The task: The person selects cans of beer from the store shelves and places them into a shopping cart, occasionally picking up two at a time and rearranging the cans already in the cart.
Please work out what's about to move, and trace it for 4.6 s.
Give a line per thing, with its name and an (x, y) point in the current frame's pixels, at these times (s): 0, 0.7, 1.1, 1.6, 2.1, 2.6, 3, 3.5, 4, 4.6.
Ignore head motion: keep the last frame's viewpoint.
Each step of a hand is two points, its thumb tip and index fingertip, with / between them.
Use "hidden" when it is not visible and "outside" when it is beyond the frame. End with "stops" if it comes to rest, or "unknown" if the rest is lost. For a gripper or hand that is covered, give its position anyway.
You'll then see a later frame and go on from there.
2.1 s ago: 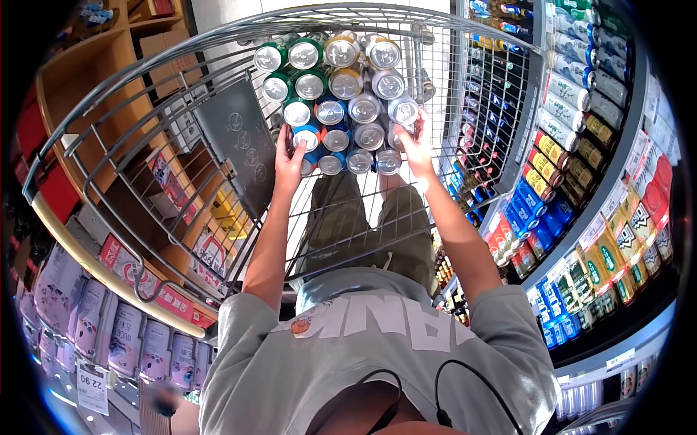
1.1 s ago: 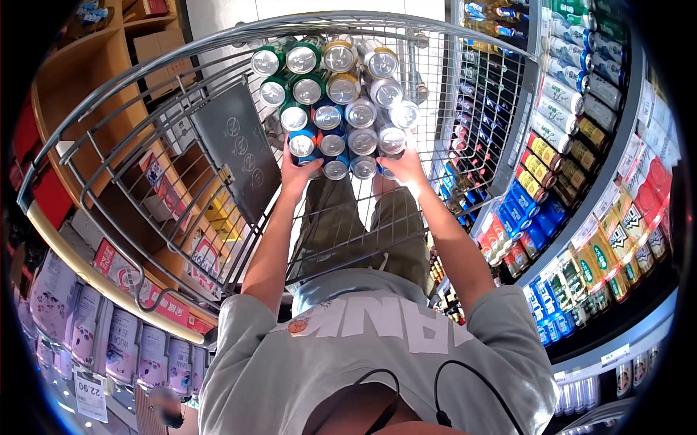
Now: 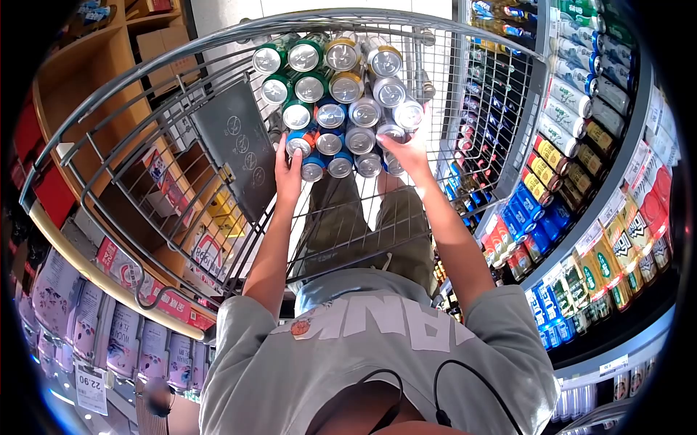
left hand: (303, 150)/(283, 133) (296, 106)/(263, 86) (303, 108)/(272, 81) (300, 106)/(270, 82) (295, 105)/(268, 82) (281, 110)/(270, 92) (274, 103)/(273, 92) (267, 101)/(273, 93) (273, 99)/(274, 94) (273, 115)/(273, 106)
right hand: (379, 139)/(422, 105) (378, 137)/(412, 104) (377, 137)/(410, 105) (385, 133)/(412, 105) (380, 136)/(412, 102) (407, 116)/(419, 100) (389, 125)/(412, 99) (402, 117)/(409, 100) stops

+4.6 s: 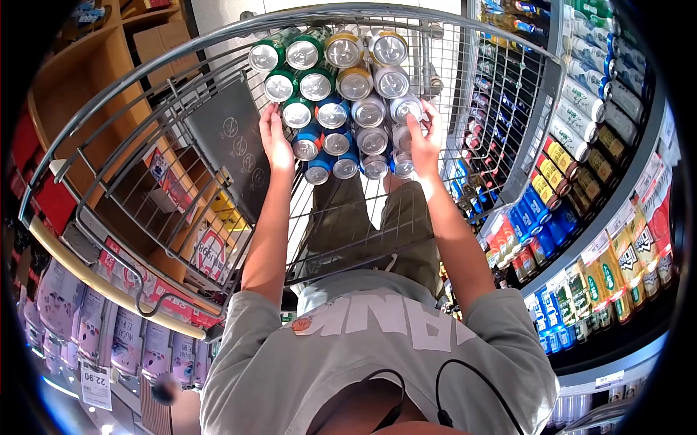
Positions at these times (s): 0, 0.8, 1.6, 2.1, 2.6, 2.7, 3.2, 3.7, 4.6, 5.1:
left hand: (272, 114)/(272, 104) (269, 147)/(267, 133) (369, 249)/(358, 227) (350, 241)/(345, 217) (347, 232)/(338, 215) (347, 233)/(339, 215) (351, 237)/(344, 220) (346, 249)/(345, 238) (341, 260)/(341, 251) (349, 245)/(338, 232)
right hand: (409, 118)/(419, 104) (428, 115)/(435, 105) (499, 219)/(505, 213) (376, 222)/(374, 218) (383, 216)/(388, 210) (385, 221)/(388, 216) (386, 221)/(394, 208) (441, 280)/(426, 285) (541, 360)/(554, 356) (550, 334)/(571, 327)

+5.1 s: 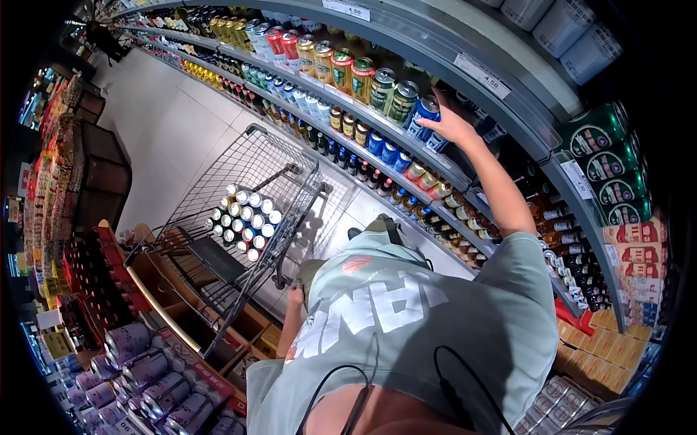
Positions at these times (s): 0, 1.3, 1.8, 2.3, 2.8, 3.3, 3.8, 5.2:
blue beer can: (424, 117) (422, 117) (425, 131) (292, 172) (236, 174) (242, 177) stops
blue beer can: (440, 137) (439, 136) (443, 153) (313, 182) hidden hidden hidden hidden
left hand: (301, 285)/(297, 287) (312, 263)/(313, 263) (298, 286)/(299, 286) (289, 316)/(292, 316) (326, 306)/(324, 309) (328, 276)/(316, 288) (316, 280)/(309, 286) (316, 282)/(312, 287)
right hand: (419, 120)/(432, 89) (419, 119)/(431, 100) (422, 139)/(437, 109) (287, 184)/(279, 149) (239, 178)/(225, 167) (244, 180)/(232, 173) stops

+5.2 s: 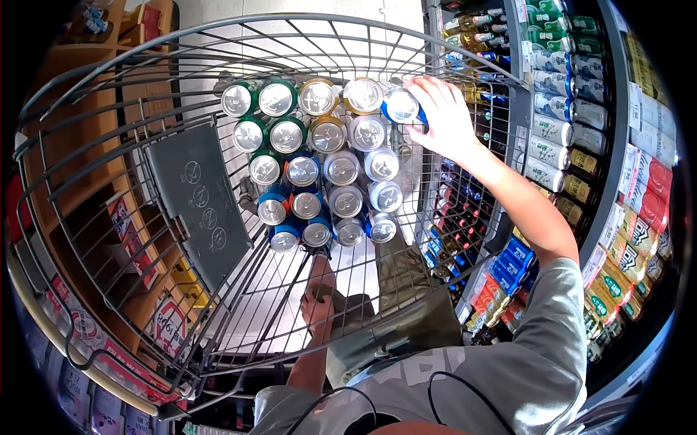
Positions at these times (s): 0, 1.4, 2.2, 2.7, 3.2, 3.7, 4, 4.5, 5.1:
blue beer can: (401, 105) (383, 68) stops
dark green beer can: (580, 353) (580, 353) (574, 340) stops
left hand: (324, 297)/(310, 290) (259, 322)/(260, 314) (295, 326)/(296, 319) (309, 300)/(306, 295) (311, 312)/(334, 311) (306, 300)/(327, 297) (301, 286)/(322, 285) (299, 279)/(320, 277) (296, 272)/(320, 267)
right hand: (413, 126)/(409, 83) (542, 399)/(527, 406) (591, 338)/(606, 322) stops

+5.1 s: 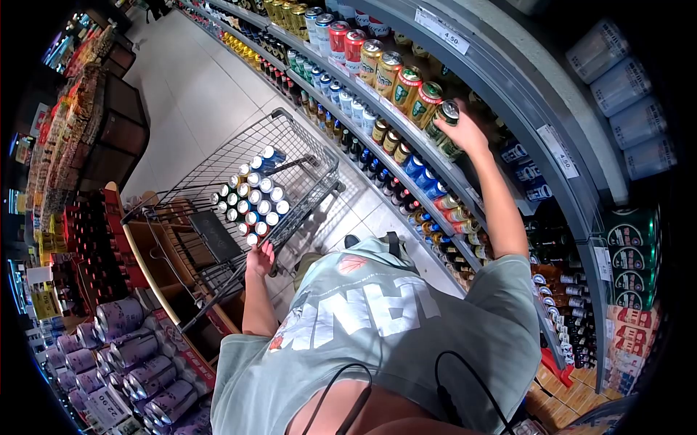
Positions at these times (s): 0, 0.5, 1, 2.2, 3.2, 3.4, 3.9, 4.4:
dark green beer can: (443, 119) (443, 119) (443, 119) (335, 146) (263, 166) stops
dark green beer can: (453, 145) (453, 146) (453, 146) (347, 170) (272, 166) (274, 168) stops
left hand: (252, 244)/(263, 240) (250, 242)/(261, 239) (248, 240)/(263, 237) (280, 235)/(294, 234) (254, 173)/(251, 163) (259, 172)/(257, 163) stops

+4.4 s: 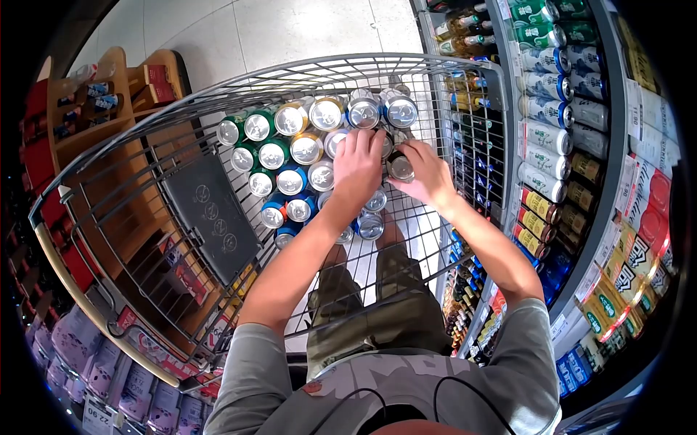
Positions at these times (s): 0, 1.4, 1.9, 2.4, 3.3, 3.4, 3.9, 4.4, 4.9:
dark green beer can: (401, 166) (409, 146) stops
gold beer can with red rim: (609, 298) (609, 298) (609, 298) (609, 298) (609, 298) (609, 298) (611, 298) (608, 270) (583, 324)
gold beer can with red rim: (597, 313) (597, 313) (597, 313) (597, 313) (597, 313) (597, 313) (595, 314) (590, 288) (565, 337)
left hand: (375, 159)/(383, 132) (376, 167)/(372, 136) (303, 234)/(298, 216) (310, 314)/(308, 300) (308, 336)/(307, 321) (315, 334)/(314, 320) (420, 362)/(420, 348) (422, 369)/(418, 358) (482, 384)/(485, 371)
right hand: (395, 180)/(401, 144) (411, 165)/(431, 131) (378, 214)/(399, 184) (357, 225)/(382, 194) (415, 281)/(408, 273) (469, 334)/(460, 334) (613, 369)/(629, 353) (610, 336)/(622, 319) (569, 402)/(600, 397)

